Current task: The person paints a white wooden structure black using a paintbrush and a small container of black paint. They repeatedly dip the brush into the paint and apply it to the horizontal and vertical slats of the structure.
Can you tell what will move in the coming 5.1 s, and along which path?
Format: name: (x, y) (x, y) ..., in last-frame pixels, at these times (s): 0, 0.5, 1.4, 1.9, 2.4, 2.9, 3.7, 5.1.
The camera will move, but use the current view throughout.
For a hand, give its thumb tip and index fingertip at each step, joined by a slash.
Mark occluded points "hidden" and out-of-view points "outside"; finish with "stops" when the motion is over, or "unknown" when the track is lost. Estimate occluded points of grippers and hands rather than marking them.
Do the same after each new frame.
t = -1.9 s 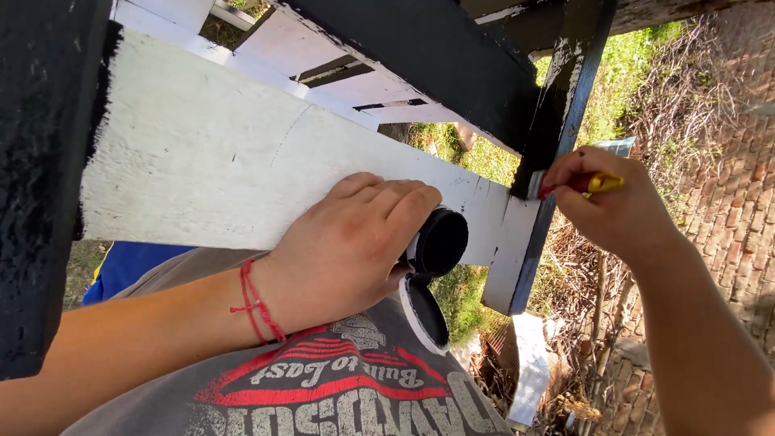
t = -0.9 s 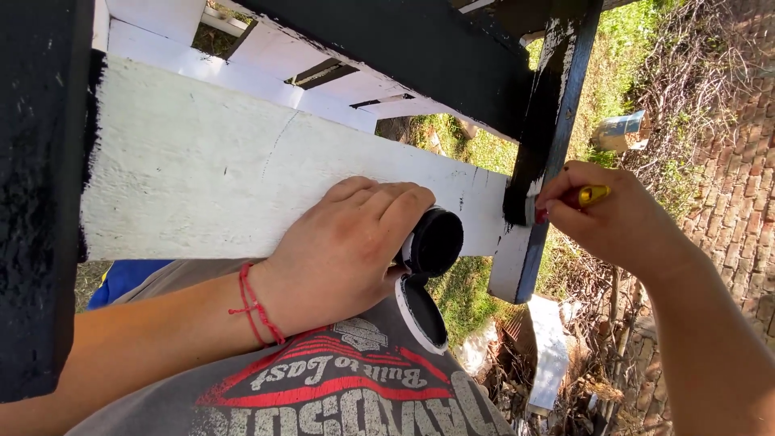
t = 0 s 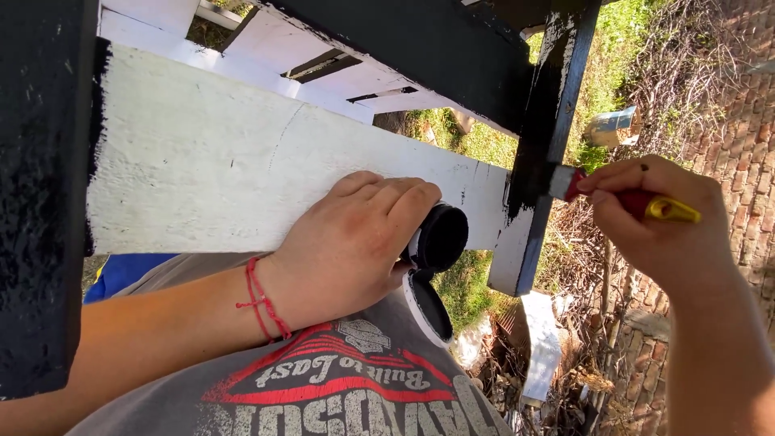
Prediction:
red and yellow paintbrush: (605, 194) (592, 190) (578, 28) outside (593, 7) (580, 14) outside outside
left hand: (401, 257)/(432, 203) (401, 256)/(431, 201) (405, 258)/(428, 199) (411, 250)/(427, 189) stops
right hand: (595, 199)/(585, 193) (585, 205)/(584, 186) (562, 37)/(566, 50) outside (590, 10)/(592, 4) (580, 14)/(580, 12) outside outside

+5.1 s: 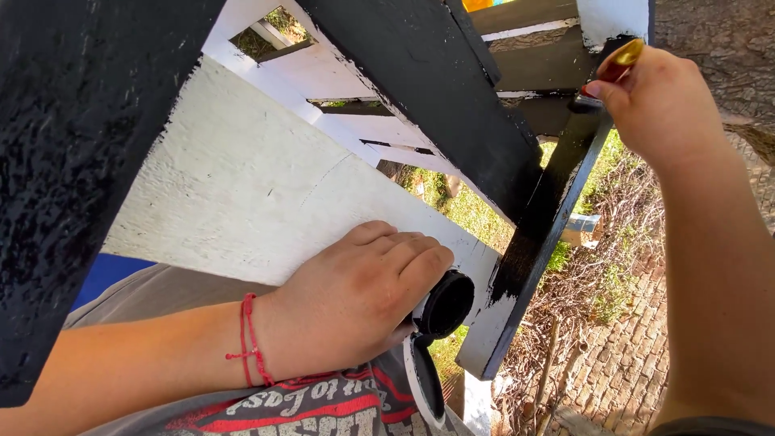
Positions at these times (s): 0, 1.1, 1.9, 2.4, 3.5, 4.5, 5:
red and yellow paintbrush: (603, 78) (630, 159) (649, 201) (673, 158) (508, 275) (446, 428) (469, 360)
small flip-lid container of black paint: (443, 306) (445, 300) (444, 299) (446, 300) (444, 315) (415, 322) (444, 335)
left hand: (410, 319)/(444, 266) (405, 318)/(445, 266) (402, 309)/(447, 266) (407, 312)/(448, 267) (401, 320)/(449, 274) (390, 329)/(442, 285) (427, 360)/(472, 310)
right hand: (590, 85)/(607, 87) (619, 171)/(610, 166) (632, 203)/(621, 202) (650, 164)/(654, 153) (512, 279)/(510, 281) outside/(413, 423) (462, 365)/(455, 366)

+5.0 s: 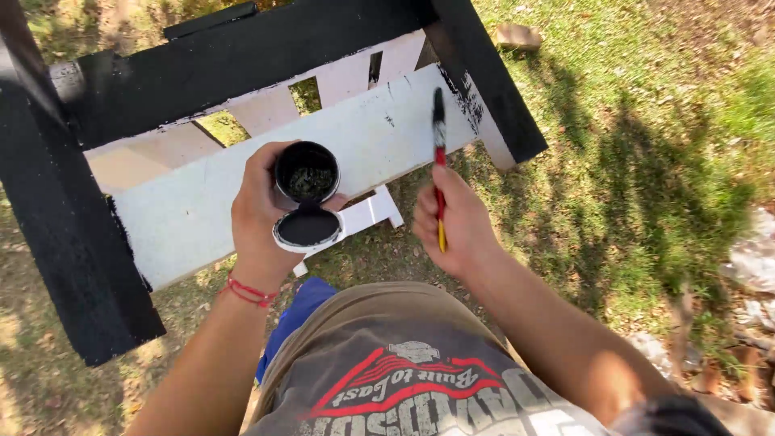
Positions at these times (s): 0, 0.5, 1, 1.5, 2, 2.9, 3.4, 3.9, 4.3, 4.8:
red and yellow paintbrush: (440, 163) (453, 155) (454, 148) (558, 160) (521, 54) (454, 78) outside outside outside (353, 33)
small flip-lid container of black paint: (305, 178) (309, 187) (307, 193) (297, 191) (294, 185) (300, 188) (297, 191) (297, 195) (269, 184) (280, 181)
left hand: (341, 200)/(284, 147) (349, 208)/(293, 151) (341, 216)/(286, 159) (325, 208)/(280, 166) (320, 204)/(274, 171) (313, 213)/(274, 172) (309, 216)/(273, 174) (311, 220)/(269, 173) (274, 203)/(249, 167) (300, 214)/(252, 163)
right hand: (438, 173)/(433, 180) (450, 152)/(440, 163) (449, 153)/(436, 164) (571, 210)/(575, 151) (535, 58)/(520, 36) (458, 65)/(456, 79) (410, 7)/outside outside outside (351, 55)/(371, 32)

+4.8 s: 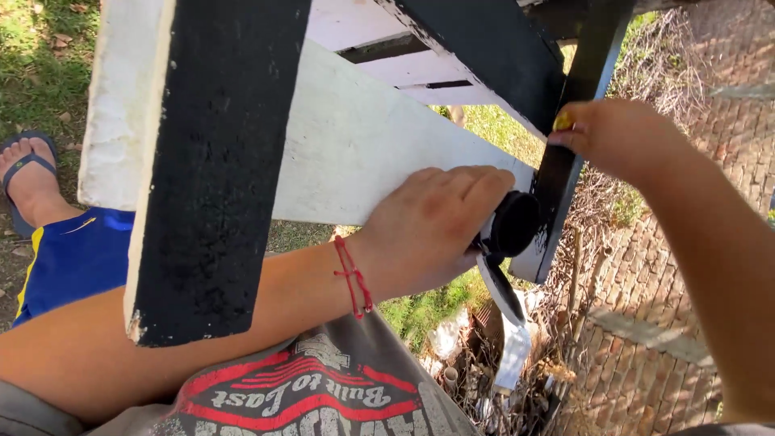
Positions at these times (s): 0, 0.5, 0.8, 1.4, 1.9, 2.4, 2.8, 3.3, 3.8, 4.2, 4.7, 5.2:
red and yellow paintbrush: (563, 124) (563, 263) (570, 208) (577, 181) (562, 241) (549, 290) (620, 355) (523, 357) (518, 330) (490, 292) (497, 309) (534, 340)
left hand: (474, 250)/(506, 190) (475, 250)/(505, 201) (479, 246)/(508, 195) (473, 245)/(505, 200) (475, 248)/(511, 198) (473, 245)/(509, 203) (459, 242)/(504, 202) (499, 262)/(513, 211) (498, 262)/(519, 209) (509, 265)/(528, 210) stops
right hand: (552, 137)/(566, 134) (553, 272)/(544, 249) (561, 219)/(550, 211) (562, 175)/(547, 168) (557, 236)/(544, 230) (536, 285)/(528, 274) (666, 365)/(634, 350) (526, 342)/(517, 334) (517, 309)/(508, 303) (517, 273)/(507, 272) (501, 292)/(495, 283) (539, 339)/(535, 342)

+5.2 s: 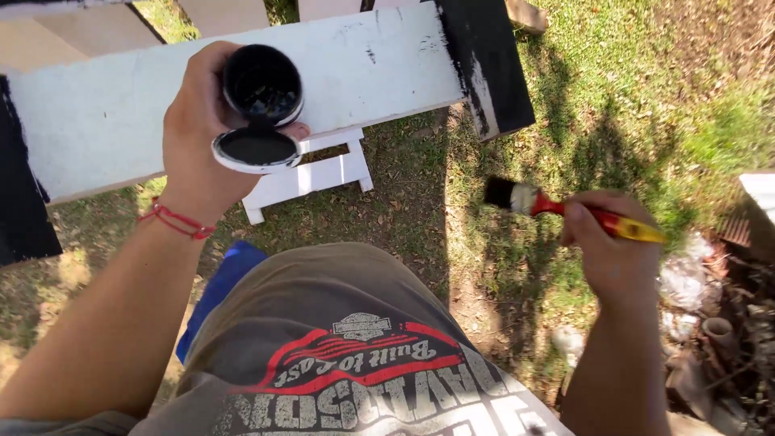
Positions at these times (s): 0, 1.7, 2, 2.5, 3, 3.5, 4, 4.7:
red and yellow paintbrush: (563, 211) (408, 127) (470, 182) outside outside outside outside outside
small flip-lid container of black paint: (262, 91) (214, 77) (217, 84) (235, 79) (230, 78) (229, 78) (211, 73) (217, 73)
left hand: (304, 130)/(245, 61) (238, 120)/(173, 38) (233, 131)/(179, 49) (248, 120)/(215, 63) (249, 116)/(191, 51) (252, 118)/(193, 59) (239, 113)/(171, 57) (250, 105)/(179, 59)
right hand: (572, 206)/(565, 213) (399, 120)/(409, 119) (470, 183)/(472, 179) outside unknown

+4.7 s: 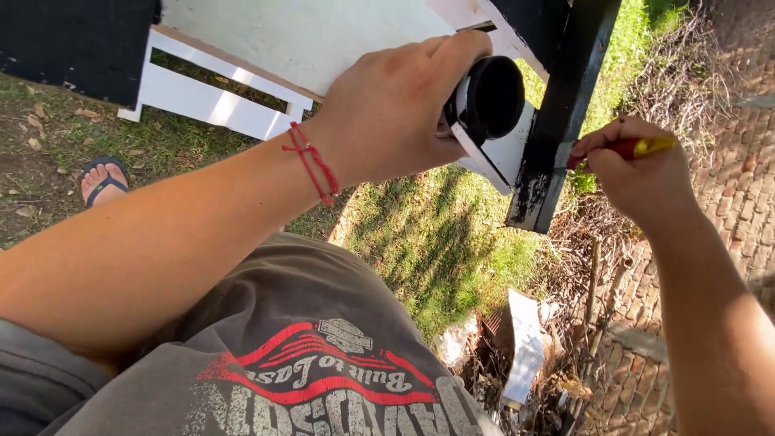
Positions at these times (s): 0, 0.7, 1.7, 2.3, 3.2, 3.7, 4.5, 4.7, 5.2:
red and yellow paintbrush: (602, 151) (603, 120) (605, 118) (642, 70) (620, 65) (647, 96) (647, 157) (642, 202) (562, 258)
small flip-lid container of black paint: (488, 99) (487, 96) (484, 98) (484, 100) (482, 100) (481, 102) (483, 104) (487, 131) (487, 219)
left hand: (474, 134)/(477, 66) (472, 132)/(477, 61) (468, 133)/(481, 63) (461, 136)/(479, 65) (467, 143)/(481, 68) (459, 139)/(480, 72) (468, 145)/(486, 81) (479, 168)/(497, 101) (482, 265)/(501, 179)
right hand: (588, 156)/(576, 155) (589, 122)/(584, 126) (593, 114)/(591, 113) (636, 65)/(635, 60) (610, 75)/(604, 74) (640, 92)/(640, 86) (630, 165)/(637, 143) (674, 216)/(660, 197) (559, 313)/(578, 298)

